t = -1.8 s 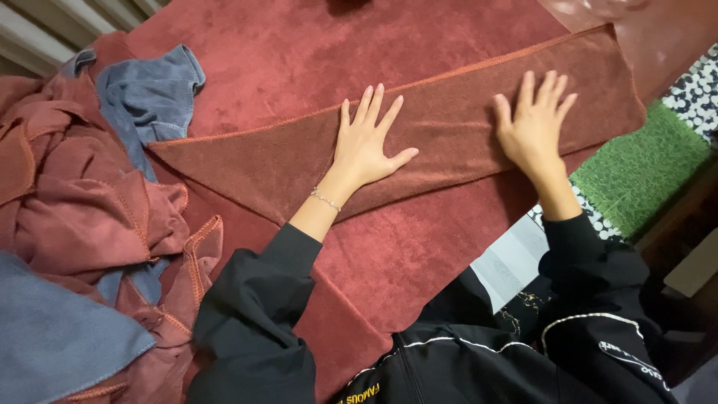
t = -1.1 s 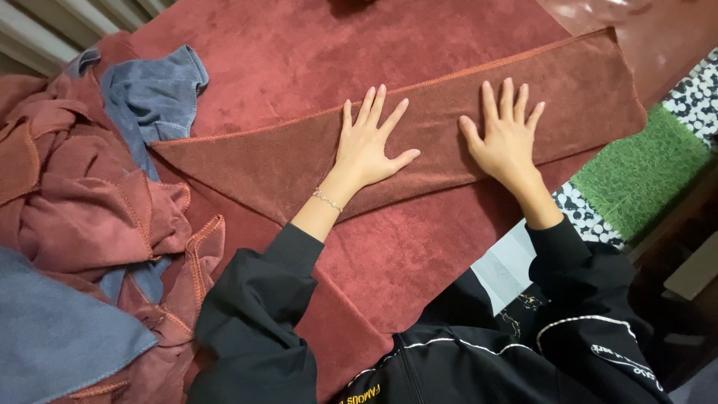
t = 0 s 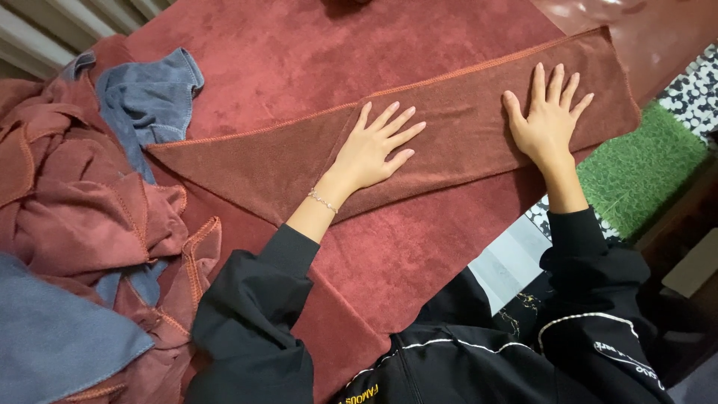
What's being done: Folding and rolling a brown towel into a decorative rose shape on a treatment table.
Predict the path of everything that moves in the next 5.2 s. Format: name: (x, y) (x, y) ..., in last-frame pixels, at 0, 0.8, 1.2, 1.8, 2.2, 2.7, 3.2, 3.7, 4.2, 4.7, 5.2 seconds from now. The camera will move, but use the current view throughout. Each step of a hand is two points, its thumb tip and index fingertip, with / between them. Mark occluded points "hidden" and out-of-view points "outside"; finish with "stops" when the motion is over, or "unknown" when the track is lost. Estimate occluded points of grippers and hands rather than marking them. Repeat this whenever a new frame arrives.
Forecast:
brown towel with orange stitched edge: (429, 139) (429, 139) (429, 139) (429, 139) (429, 139) (429, 139) (416, 145) (433, 171) (409, 168) (410, 173) (412, 178)
left hand: (411, 151)/(425, 125) (412, 152)/(424, 125) (412, 152)/(424, 124) (399, 154)/(411, 128) (355, 221)/(366, 182) (281, 236)/(321, 204) (291, 220)/(311, 199) (234, 174)/(232, 167) (269, 161)/(245, 178) (243, 247)/(212, 238) (195, 239)/(189, 241)
right hand: (507, 92)/(540, 64) (507, 93)/(539, 65) (506, 93)/(540, 65) (508, 93)/(539, 65) (543, 101)/(542, 81) (575, 147)/(584, 131) (635, 117)/(624, 105) outside (587, 53)/(592, 52) (599, 92)/(603, 101) (605, 111)/(608, 113)

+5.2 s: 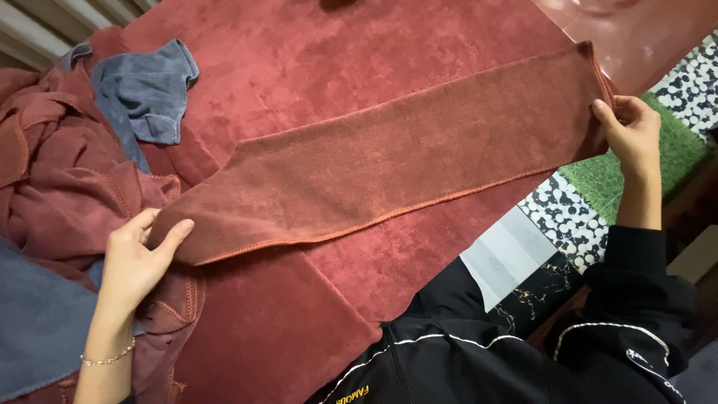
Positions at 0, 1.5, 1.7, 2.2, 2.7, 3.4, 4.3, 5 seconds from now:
brown towel with orange stitched edge: (398, 160) (370, 126) (364, 155) (356, 160) (350, 165) (354, 167) (351, 161) (349, 161)
left hand: (188, 224)/(182, 226) (548, 88)/(573, 75) (583, 67)/(607, 58) (579, 51)/(573, 61) (560, 54)/(556, 65) (562, 53)/(568, 62) (546, 55)/(547, 54) (552, 44)/(557, 61)
right hand: (598, 102)/(601, 104) (615, 119)/(616, 114) (615, 126)/(615, 119) (604, 129)/(609, 130) (607, 135)/(595, 130) (592, 131)/(598, 126) (596, 138)/(589, 130) (583, 138)/(587, 128)

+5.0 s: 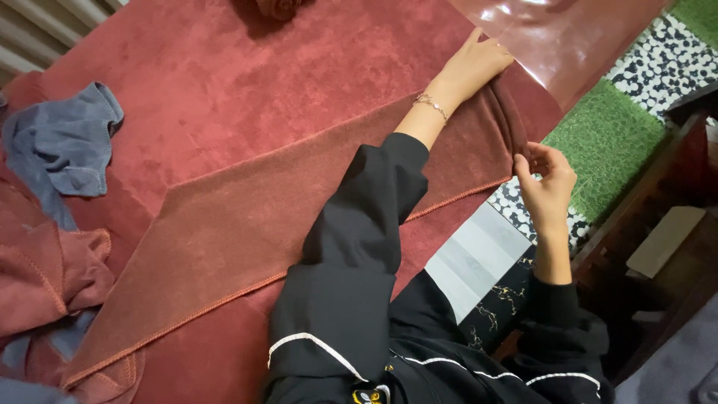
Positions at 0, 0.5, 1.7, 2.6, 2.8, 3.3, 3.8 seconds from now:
brown towel with orange stitched edge: (283, 202) (279, 206) (277, 206) (261, 210) (260, 210) (259, 211) (242, 218)
left hand: (487, 58)/(493, 75) (460, 72)/(472, 71) (467, 76)/(475, 68) (452, 81)/(470, 76) (455, 90)/(471, 90) (455, 94)/(458, 91) (428, 84)/(448, 92)
right hand: (520, 157)/(523, 147) (510, 162)/(509, 159) (504, 168)/(510, 158) (501, 172)/(493, 167) (493, 173)/(502, 155) (486, 173)/(488, 166) (483, 176)/(489, 173)

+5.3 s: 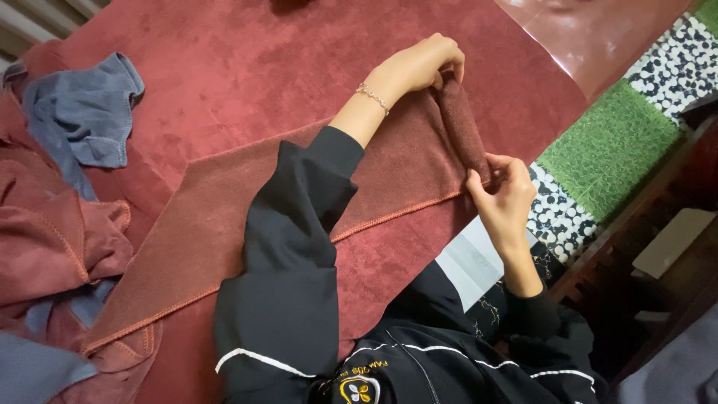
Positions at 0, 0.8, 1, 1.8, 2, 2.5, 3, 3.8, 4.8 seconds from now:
brown towel with orange stitched edge: (376, 168) (364, 179) (362, 178) (359, 181) (355, 181) (350, 184) (340, 185) (336, 189) (319, 195)
left hand: (425, 80)/(453, 87) (432, 98)/(438, 92) (438, 90)/(432, 92) (412, 89)/(435, 96) (411, 92)/(431, 100) (404, 82)/(420, 86) (395, 100)/(402, 106) (395, 91)/(415, 94) (393, 105)/(399, 107)
right hand: (475, 174)/(483, 160) (470, 168)/(469, 169) (466, 172)/(465, 168) (446, 178)/(459, 166) (446, 178)/(450, 182) (445, 180)/(460, 182) (432, 186)/(441, 194) (426, 190)/(440, 176) (420, 193)/(419, 195)

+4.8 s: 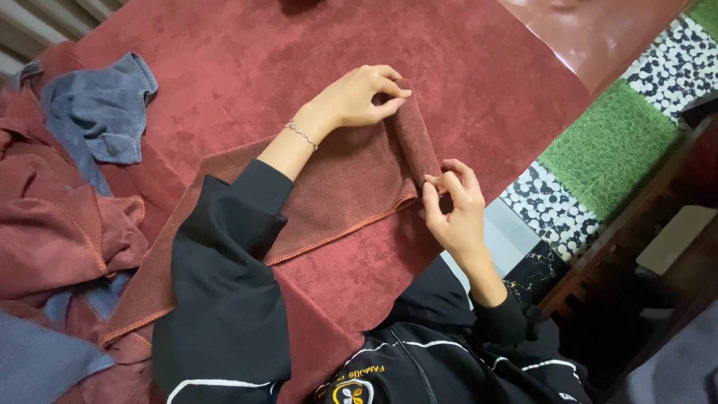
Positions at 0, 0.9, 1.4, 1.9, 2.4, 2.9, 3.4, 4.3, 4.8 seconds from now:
brown towel with orange stitched edge: (331, 189) (342, 185) (325, 189) (317, 191) (319, 190) (314, 191) (302, 201) (298, 202) (294, 201)
left hand: (402, 100)/(407, 102) (395, 101)/(419, 110) (369, 104)/(396, 107) (368, 112)/(377, 113) (372, 106)/(379, 109) (356, 112)/(381, 114) (352, 112)/(357, 119) (344, 117)/(343, 120) (334, 123)/(337, 119)
right hand: (430, 185)/(428, 187) (419, 181)/(434, 190) (406, 186)/(422, 177) (399, 190)/(401, 187) (398, 189)/(404, 181) (387, 193)/(401, 169) (385, 196)/(374, 178) (368, 201)/(379, 188) (362, 201)/(357, 195)

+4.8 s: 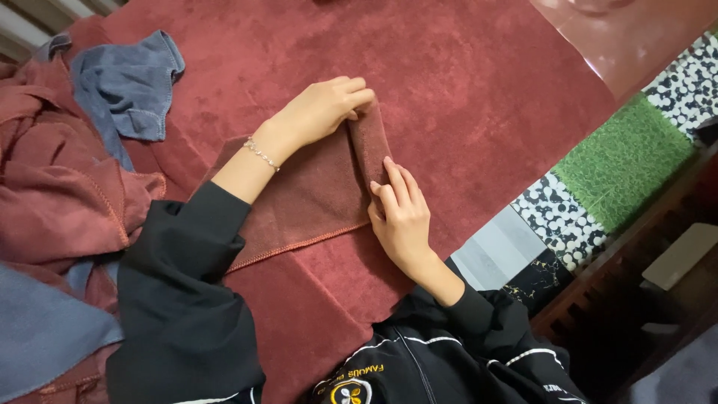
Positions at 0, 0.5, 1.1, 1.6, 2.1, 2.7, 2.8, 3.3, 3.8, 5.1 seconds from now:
brown towel with orange stitched edge: (312, 189) (310, 190) (298, 196) (289, 202) (286, 214) (282, 207) (279, 204) (302, 180) (374, 168) (368, 159)
left hand: (356, 114)/(360, 109) (358, 112)/(370, 114) (336, 105)/(344, 117) (330, 127)/(328, 123) (344, 145)/(319, 124) (307, 160)/(302, 126) (277, 150)/(258, 118) (295, 112)/(282, 117) (384, 107)/(376, 87) (419, 239)/(396, 234)
right hand: (380, 193)/(376, 186) (372, 195)/(400, 155) (363, 200)/(368, 173) (354, 201)/(341, 182) (341, 219)/(322, 196) (360, 153)/(309, 150) (356, 153)/(309, 156) (389, 152)/(364, 164) (453, 196)/(432, 191) (430, 205)/(423, 182)

